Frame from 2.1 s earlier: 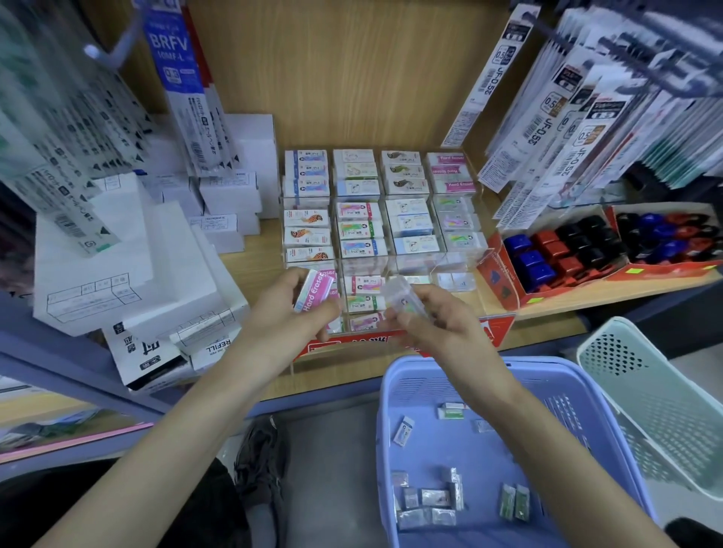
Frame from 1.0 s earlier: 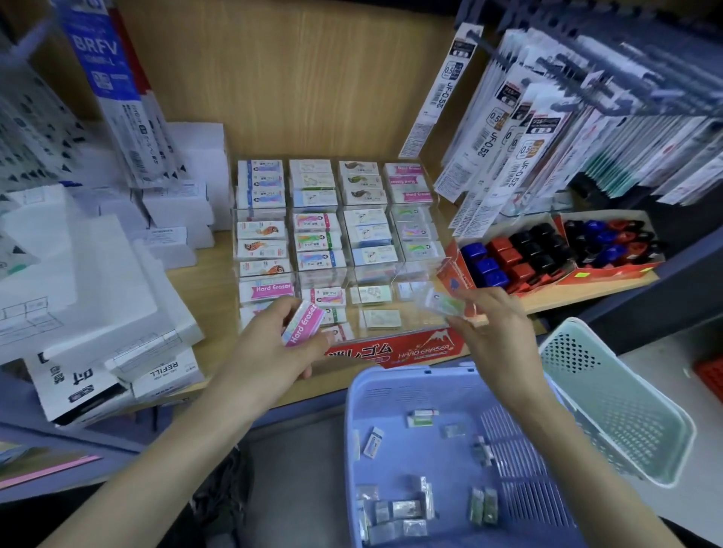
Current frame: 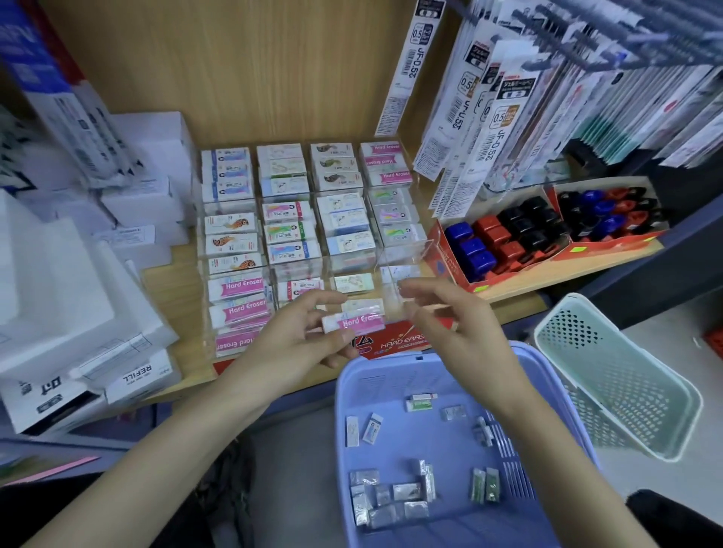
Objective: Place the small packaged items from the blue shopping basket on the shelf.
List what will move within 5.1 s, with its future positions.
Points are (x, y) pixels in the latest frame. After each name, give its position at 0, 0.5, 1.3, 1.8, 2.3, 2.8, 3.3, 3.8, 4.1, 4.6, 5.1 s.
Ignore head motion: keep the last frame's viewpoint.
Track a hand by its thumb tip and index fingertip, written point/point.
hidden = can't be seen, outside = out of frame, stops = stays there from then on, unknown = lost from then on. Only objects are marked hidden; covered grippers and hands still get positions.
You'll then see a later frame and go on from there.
pink Hard Eraser pack: (355, 321) (338, 325) (240, 339) stops
white eraser with blue band: (372, 428) (372, 428) (372, 428) (372, 428) (372, 428) (374, 427) (386, 442) (401, 417) (407, 417) (376, 396) (296, 358)
white eraser with pink edge: (352, 431) (352, 431) (352, 431) (352, 431) (352, 431) (364, 437) (378, 443) (394, 452) (392, 451) (344, 457) (278, 417)
white eraser with faint print: hidden hidden hidden hidden hidden hidden hidden (444, 438) (457, 422) (426, 399) (386, 354)
white eraser with green feather picture: hidden hidden hidden hidden hidden hidden hidden (445, 460) (458, 450) (446, 444) (421, 378)
white eraser with green band: hidden hidden hidden hidden (420, 468) (420, 469) (412, 469) (429, 454) (438, 443) (411, 439) (329, 369)
left hand: (350, 331)/(354, 300) (303, 318)/(288, 296) (235, 350)/(203, 308) (398, 456)/(394, 439) (382, 472)/(370, 440) (378, 438)/(366, 418) (402, 455)/(387, 453) (416, 426)/(413, 425) (425, 430)/(422, 415) (414, 423)/(412, 394) (331, 358)/(327, 338)
right hand: (403, 305)/(392, 283) (353, 339)/(348, 313) (299, 353)/(290, 318) (460, 480)/(458, 461) (411, 466)/(423, 458) (424, 473)/(418, 463) (413, 473)/(414, 461) (437, 441)/(437, 432) (449, 426)/(446, 415) (414, 410)/(416, 391) (374, 362)/(387, 343)

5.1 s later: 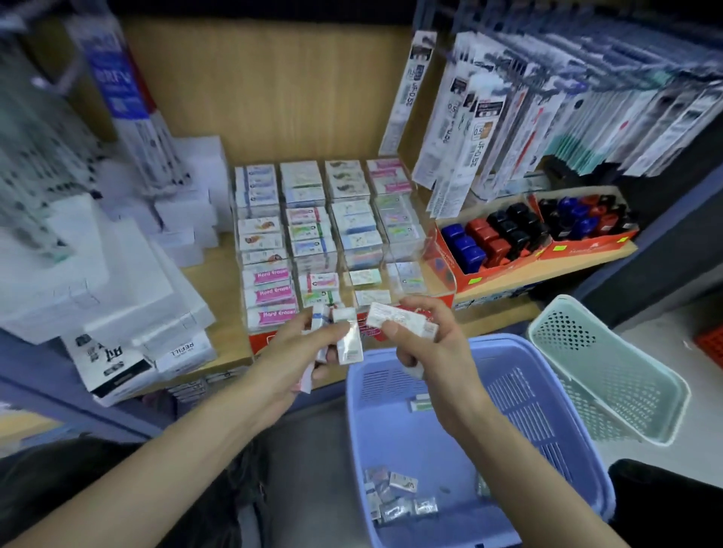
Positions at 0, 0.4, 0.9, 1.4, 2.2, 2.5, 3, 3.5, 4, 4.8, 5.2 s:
white eraser with blue band: (320, 328) (304, 294) (310, 302) (293, 276) (297, 271) (301, 272) (296, 268) (307, 277) (248, 271) (202, 269) (207, 274)
white eraser with pink edge: (307, 373) (297, 350) (296, 339) (285, 313) (289, 314) (293, 316) (290, 323) (298, 325) hidden hidden (223, 323)
white eraser with faint print: (395, 319) (370, 300) (359, 312) (378, 294) (368, 291) (366, 287) (359, 275) stops
white eraser with green feather picture: (425, 336) (404, 309) (403, 315) hidden hidden hidden (379, 284) (356, 283) (306, 278) (258, 218) (258, 218)
white eraser with green band: (348, 336) (330, 305) (326, 320) (320, 294) (323, 285) (327, 286) (319, 287) (327, 293) (272, 287) (234, 277) (239, 274)
left hand: (350, 325)/(345, 311) (333, 280)/(337, 286) (341, 305)/(339, 303) (325, 274)/(320, 278) (326, 268)/(322, 269) (331, 270)/(326, 273) (320, 260)/(325, 266) (341, 279)/(336, 274) (284, 266)/(276, 259) (228, 250)/(229, 256) (234, 255)/(236, 255)
right hand: (386, 324)/(395, 310) (364, 305)/(380, 297) (366, 325)/(363, 303) (377, 290)/(382, 275) (366, 291)/(381, 277) (370, 296)/(372, 282) (367, 267)/(383, 272) (365, 263)/(377, 272) (317, 292)/(323, 276) (272, 218)/(277, 208) (249, 276)/(245, 263)

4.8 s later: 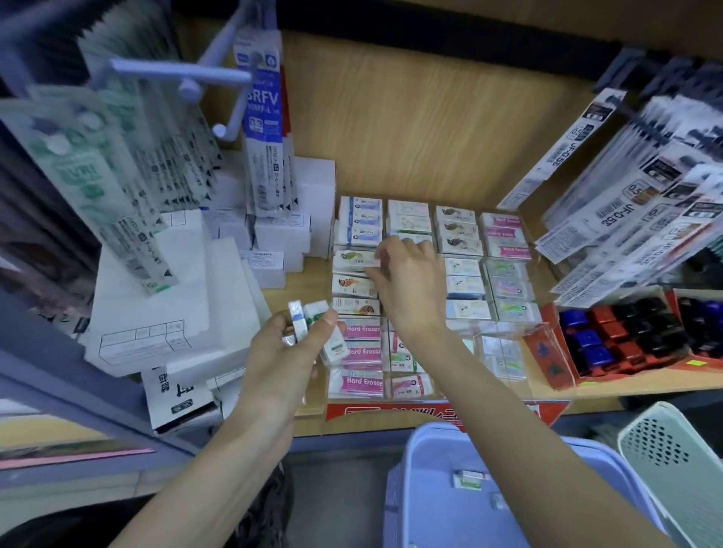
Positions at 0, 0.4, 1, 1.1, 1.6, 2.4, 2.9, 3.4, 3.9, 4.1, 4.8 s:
white eraser with blue band: (298, 321) (301, 326) (332, 336) (332, 337) (323, 333) (402, 396) (362, 353) (373, 372) (405, 395) (429, 403) (405, 385)
white eraser with pink edge: hidden (307, 389) (325, 394) (326, 394) (320, 396) (377, 453) (359, 424) (345, 401) (358, 434) (354, 433) (376, 347)
white eraser with green band: (328, 334) (332, 331) (370, 337) (392, 326) (380, 335) (456, 413) (425, 369) (399, 358) (403, 358) stops
left hand: (331, 305)/(328, 308) (336, 313)/(335, 308) (357, 300)/(367, 317) (357, 301)/(365, 318) (359, 313)/(362, 324) (456, 389)/(455, 405) (395, 353)/(390, 368) (393, 350)/(402, 353) (420, 360)/(431, 397) (415, 367)/(426, 403) (365, 342)/(373, 316)
right hand: (372, 263)/(380, 253) (352, 348)/(351, 332) (375, 356)/(373, 332) (413, 338)/(391, 345) (386, 358)/(392, 323) (435, 424)/(469, 407) (436, 377)/(437, 365) (413, 384)/(425, 372) (419, 396)/(410, 355) (438, 407)/(444, 388) (411, 365)/(408, 364)

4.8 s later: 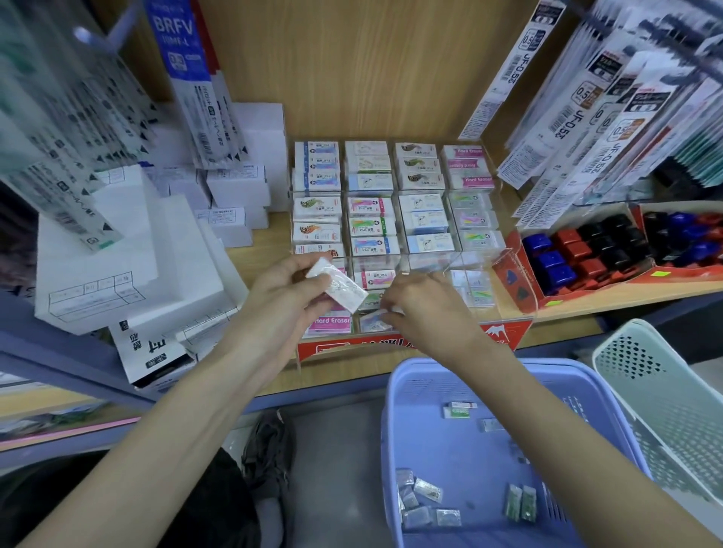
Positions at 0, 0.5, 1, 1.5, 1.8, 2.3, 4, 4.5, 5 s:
white eraser with blue band: (376, 322) (385, 322) (396, 322) stops
white eraser with pink edge: (337, 285) (351, 324) (439, 301) (427, 280) stops
white eraser with blue band: hidden hidden hidden hidden hidden (414, 504) hidden (393, 503) (400, 494)
left hand: (326, 280)/(333, 256) (361, 301)/(353, 287) (404, 309)/(391, 286) (409, 335)/(381, 339) (391, 345)/(383, 336) (388, 352)/(389, 322) (399, 500)/(402, 480) (404, 500)/(400, 473) (411, 494)/(408, 477)
right hand: (379, 302)/(378, 302) (363, 337)/(368, 291) (450, 318)/(458, 296) (444, 298)/(457, 282) (454, 311)/(438, 318) (446, 305)/(419, 295) (428, 525)/(426, 504) (417, 534)/(416, 513) (410, 506)/(415, 505)

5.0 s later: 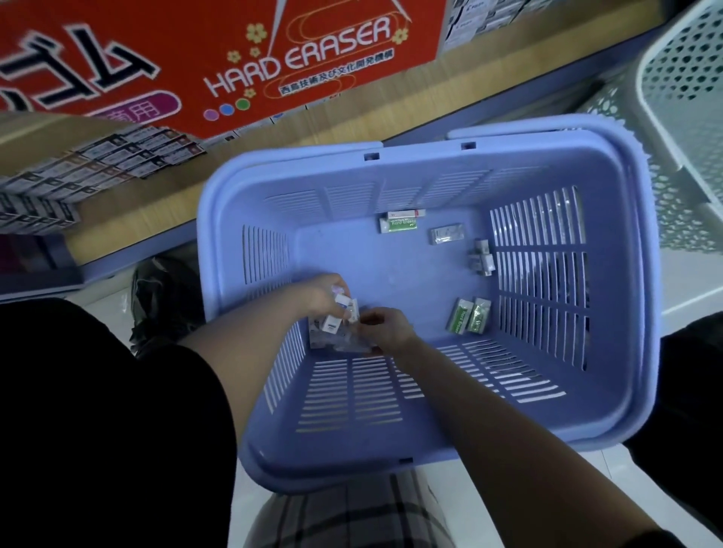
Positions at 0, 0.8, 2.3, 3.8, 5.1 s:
white eraser with brown feather picture: (352, 311) (454, 275) hidden hidden hidden
white eraser with blue band: (333, 321) (312, 383) hidden hidden hidden
left hand: (349, 317)/(348, 298) (410, 248)/(382, 254) unknown
right hand: (348, 329)/(354, 328) (442, 301)/(453, 307) unknown

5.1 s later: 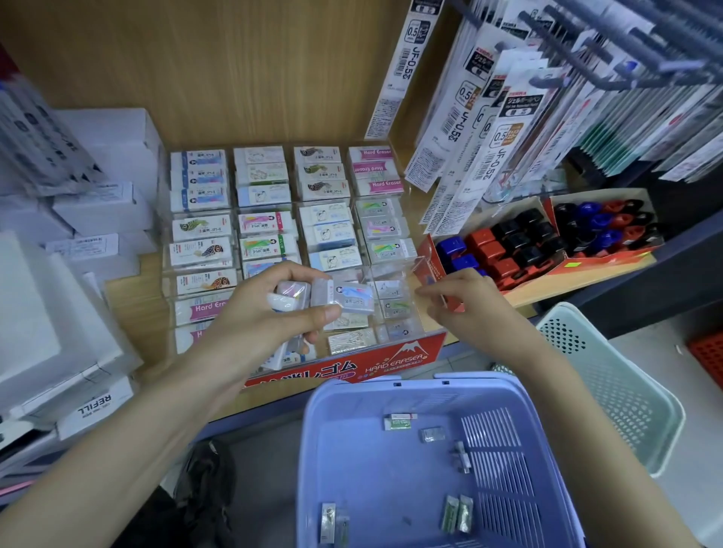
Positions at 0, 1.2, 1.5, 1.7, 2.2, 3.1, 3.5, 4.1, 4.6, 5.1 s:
clear eraser with blue label: (342, 296) (389, 291) (389, 291) (389, 291) hidden hidden hidden hidden hidden hidden
clear eraser with pink label: (293, 292) (322, 322) (342, 342) (378, 323) (400, 294) (395, 297) (392, 290) stops
white eraser with blue band: (278, 333) (279, 347) (301, 372) (303, 369) (317, 347) (309, 352) (282, 383) (272, 305) (288, 328) hidden
left hand: (342, 307)/(336, 283) (327, 301)/(339, 276) (348, 327)/(357, 308) (354, 323)/(354, 302) (317, 321)/(338, 309) (352, 337)/(335, 322) (317, 423)/(313, 367) (234, 306)/(227, 296) (362, 418)/(366, 413) (406, 457)/(403, 426)
right hand: (429, 307)/(412, 290) (346, 318)/(354, 300) (327, 361)/(332, 318) (380, 338)/(377, 314) (411, 304)/(406, 291) (392, 317)/(383, 296) (320, 390)/(311, 359) (313, 324)/(315, 309) (463, 403)/(450, 396) (450, 474)/(459, 467)

